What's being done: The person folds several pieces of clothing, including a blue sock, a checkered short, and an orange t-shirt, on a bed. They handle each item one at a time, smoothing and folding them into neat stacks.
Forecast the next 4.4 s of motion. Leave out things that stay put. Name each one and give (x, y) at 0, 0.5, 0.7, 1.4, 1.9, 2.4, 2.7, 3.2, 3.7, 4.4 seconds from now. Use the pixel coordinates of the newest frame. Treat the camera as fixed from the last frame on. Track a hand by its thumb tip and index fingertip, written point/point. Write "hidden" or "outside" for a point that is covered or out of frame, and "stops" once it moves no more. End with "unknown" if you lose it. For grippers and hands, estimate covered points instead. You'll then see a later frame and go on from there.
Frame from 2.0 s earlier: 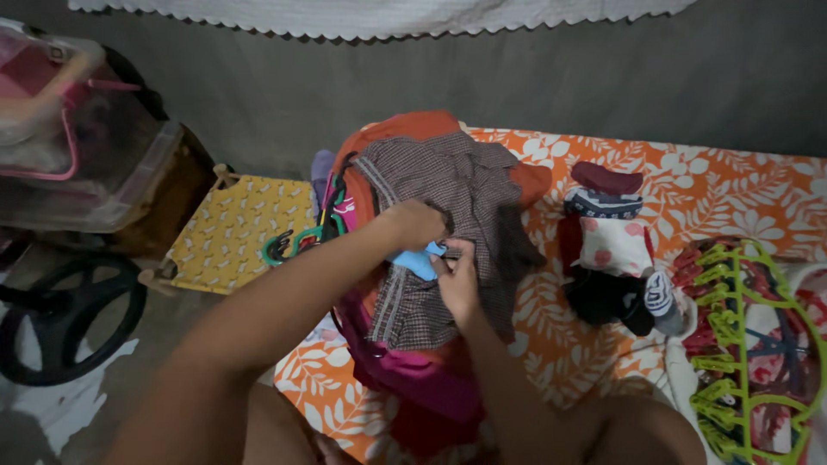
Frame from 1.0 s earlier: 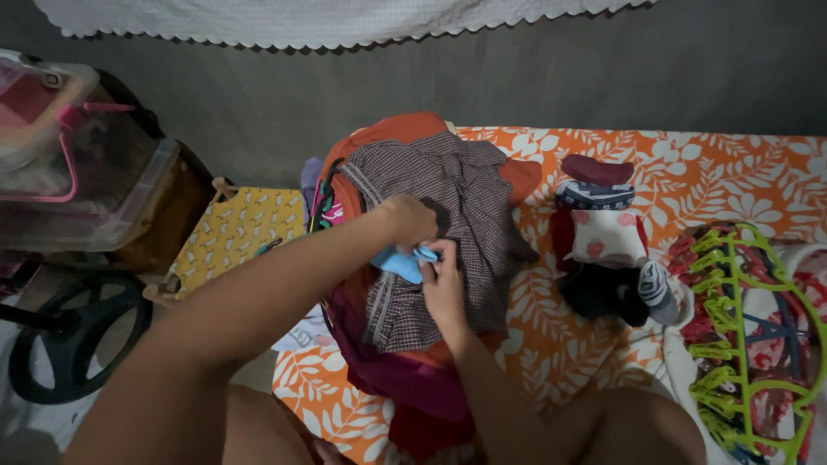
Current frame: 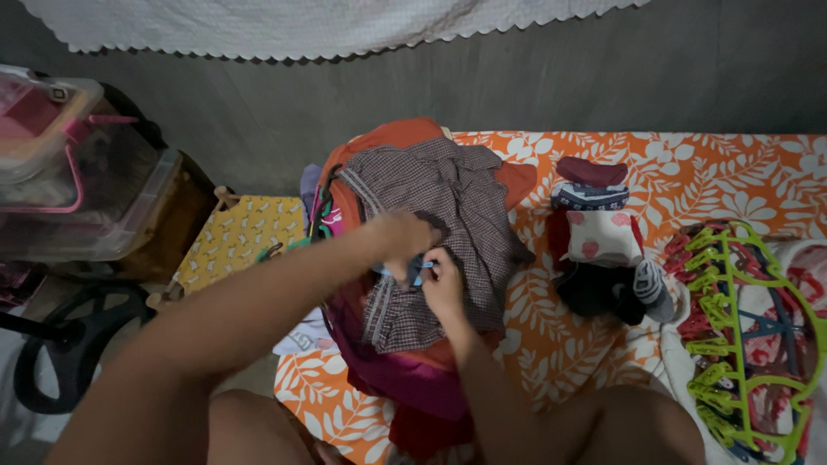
light blue sock: (416, 271) (428, 268) (424, 247) (453, 278) (396, 244) (404, 268) (390, 273) (416, 283) (466, 300) (623, 270)
left hand: (398, 282)/(418, 248) (416, 262)/(422, 253) (429, 247)/(436, 216) (469, 267)/(471, 236) (418, 216)/(398, 203) (427, 247)/(405, 248) (389, 240)/(403, 232) (405, 251)/(437, 252) (456, 264)/(467, 275) (506, 270)/(478, 245)
right hand: (426, 270)/(427, 261) (433, 258)/(432, 252) (470, 230)/(459, 220) (507, 237)/(477, 228) (416, 285)/(416, 284) (446, 266)/(452, 232) (418, 282)/(404, 267) (438, 283)/(446, 263) (467, 306)/(481, 277) (613, 270)/(635, 255)

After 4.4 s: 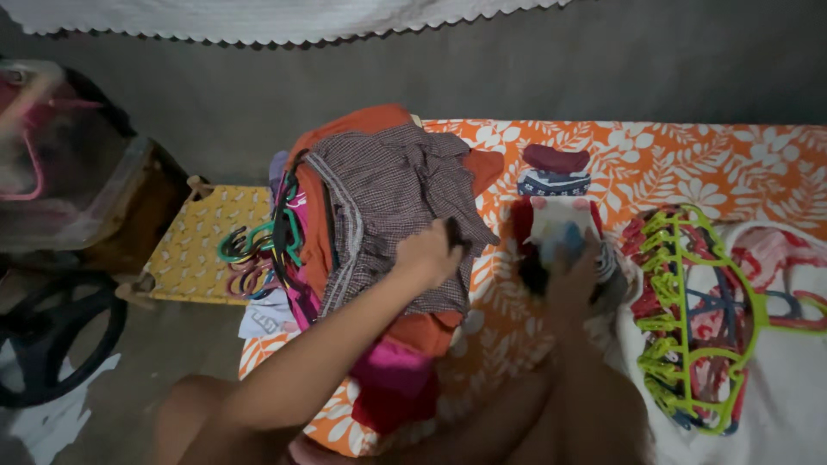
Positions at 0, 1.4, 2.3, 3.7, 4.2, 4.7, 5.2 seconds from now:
light blue sock: (562, 245) (559, 265) stops
checkered shorts: (398, 214) (387, 222) (386, 200) (407, 225) (419, 224) (424, 223) (425, 210)
black plastic hanger: (283, 216) (296, 240) (420, 160) (567, 279) (732, 288) (725, 301) (701, 303)
left hand: (460, 248)/(436, 226) (289, 254)/(276, 234) (381, 237)/(375, 220) (394, 228)/(387, 250) (406, 246)/(400, 244) (385, 245)/(394, 237) (372, 186)/(392, 147)
right hand: (560, 247)/(580, 234) (293, 286)/(294, 259) (412, 139)/(405, 151) (539, 224)/(531, 198) (746, 320)/(765, 311) (748, 321)/(763, 331) (574, 216)/(573, 199)

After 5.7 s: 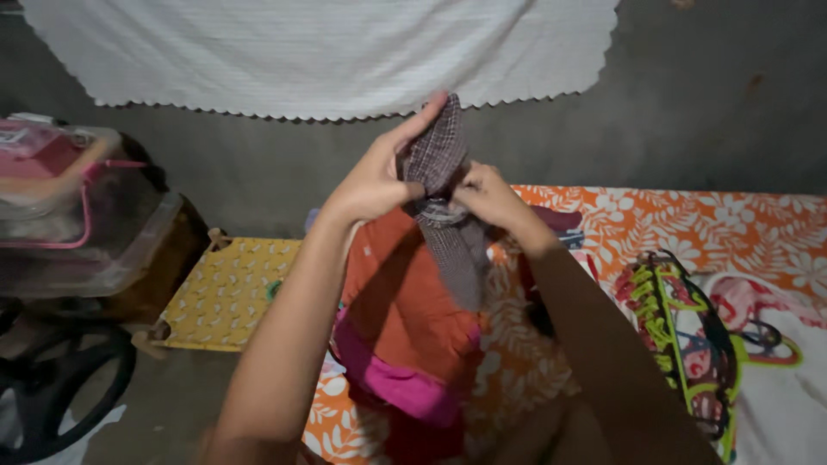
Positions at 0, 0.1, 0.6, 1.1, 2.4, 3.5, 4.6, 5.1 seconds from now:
checkered shorts: (443, 200) (436, 205) (396, 186) (431, 207) (439, 220) (451, 233) (457, 177) (421, 226)
left hand: (421, 196)/(445, 96) (406, 185)/(419, 74) (346, 135)/(324, 11) (340, 211)/(347, 156) (332, 201)/(332, 189) (326, 218)/(346, 206) (277, 53)/(270, 49) (466, 140)/(421, 112)
right hand: (452, 184)/(445, 185) (442, 199)/(438, 189) (432, 251)/(423, 236) (448, 232)/(442, 212) (528, 265)/(523, 256) (571, 171)/(532, 168) (598, 62)/(626, 52) (460, 97)/(438, 103)

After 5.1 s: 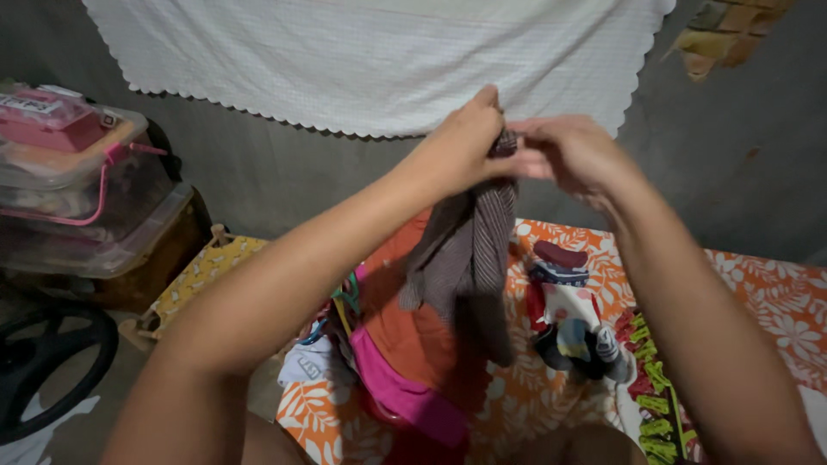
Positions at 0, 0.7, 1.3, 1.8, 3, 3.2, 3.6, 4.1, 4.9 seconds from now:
checkered shorts: (470, 245) (539, 215) (522, 240) (461, 268) (409, 312) (414, 307) (427, 202) (409, 306) (414, 305)
left hand: (529, 170)/(488, 140) (457, 133)/(459, 133) (473, 137)/(491, 107) (353, 229)/(364, 222) (345, 308)/(341, 286) (340, 292)/(337, 270) (340, 225)/(343, 187) (340, 323)/(343, 307) (336, 312)/(323, 285)
right hand: (526, 131)/(502, 134) (579, 143)/(612, 138) (577, 167)/(564, 117) (424, 309)/(398, 270) (479, 296)/(468, 302) (488, 278)/(478, 283) (552, 226)/(543, 225) (501, 319)/(489, 324) (486, 290)/(498, 276)

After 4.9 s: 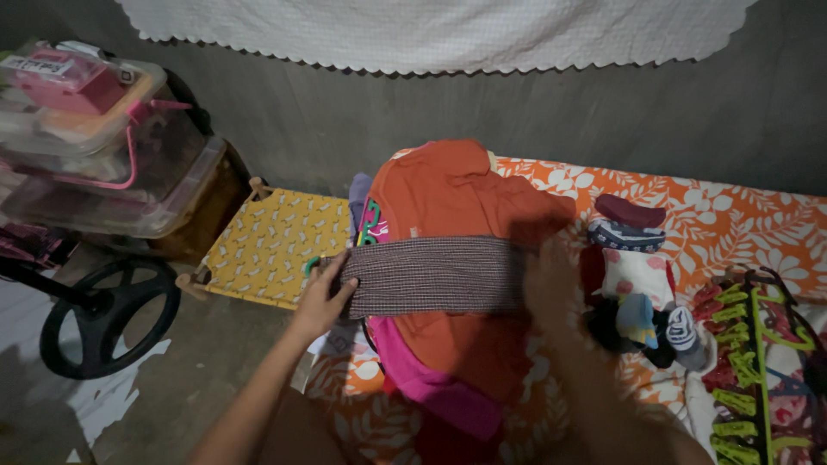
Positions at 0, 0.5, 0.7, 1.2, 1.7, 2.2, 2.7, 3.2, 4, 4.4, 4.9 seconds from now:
checkered shorts: (442, 275) (436, 280) (445, 272) (446, 274) (450, 242) (498, 208) (440, 291) (421, 284) (391, 276) (382, 278) (387, 284)
left hand: (353, 284)/(339, 252) (354, 283)/(360, 276) (373, 270)/(389, 259) (354, 233)/(374, 231) (334, 220)/(353, 220) (342, 195)/(362, 170) (352, 245)/(362, 224) (489, 333)/(492, 302) (397, 299)/(422, 281) (410, 302)/(441, 290) (398, 318)/(418, 270)
right hand: (532, 257)/(548, 240) (481, 272)/(493, 247) (504, 288)/(515, 273) (453, 321)/(453, 306) (558, 264)/(567, 255) (649, 245)/(631, 211) (540, 317)/(534, 314) (514, 304)/(516, 298) (479, 239)/(474, 224) (421, 288)/(417, 262) (457, 285)/(465, 258)

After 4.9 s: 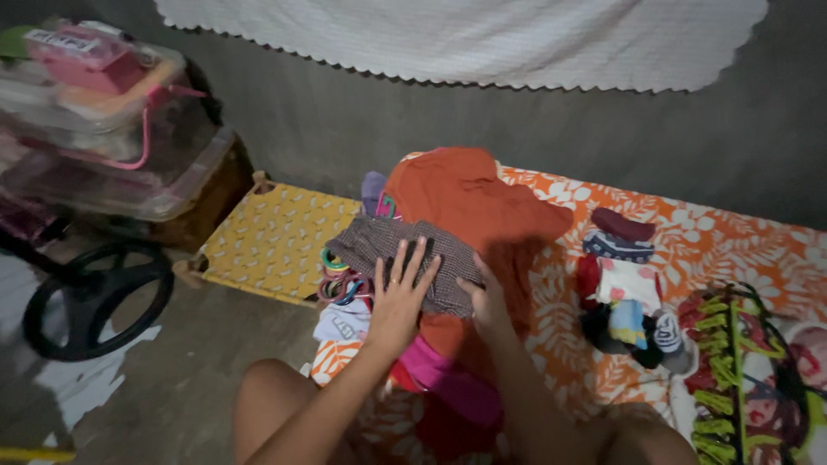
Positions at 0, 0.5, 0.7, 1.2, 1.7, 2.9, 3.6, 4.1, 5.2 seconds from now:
checkered shorts: (413, 262) (464, 264) (457, 259) (423, 260) (531, 265) (595, 355) (577, 371) stops
orange t-shirt: (476, 232) (476, 232) (476, 232) (476, 232) (476, 232) (476, 232) (480, 254) (490, 247) (622, 238)
green plastic hanger: (386, 208) (386, 208) (386, 208) (386, 208) (386, 208) (386, 208) (383, 234) (409, 218) (707, 74)
left hand: (413, 300)/(437, 255) (480, 319)/(491, 268) (470, 304)/(460, 274) (421, 279)/(433, 275) (475, 278)/(460, 263) (505, 304)/(505, 290) (383, 248)/(371, 234) (388, 222)/(393, 214) (493, 315)/(489, 274)
right hand: (461, 279)/(469, 255) (518, 264)/(534, 237) (492, 252)/(520, 215) (458, 280)/(458, 250) (561, 269)/(548, 258) (556, 352)/(566, 335) (434, 262)/(424, 254) (420, 265)/(421, 240) (705, 128)/(710, 112)

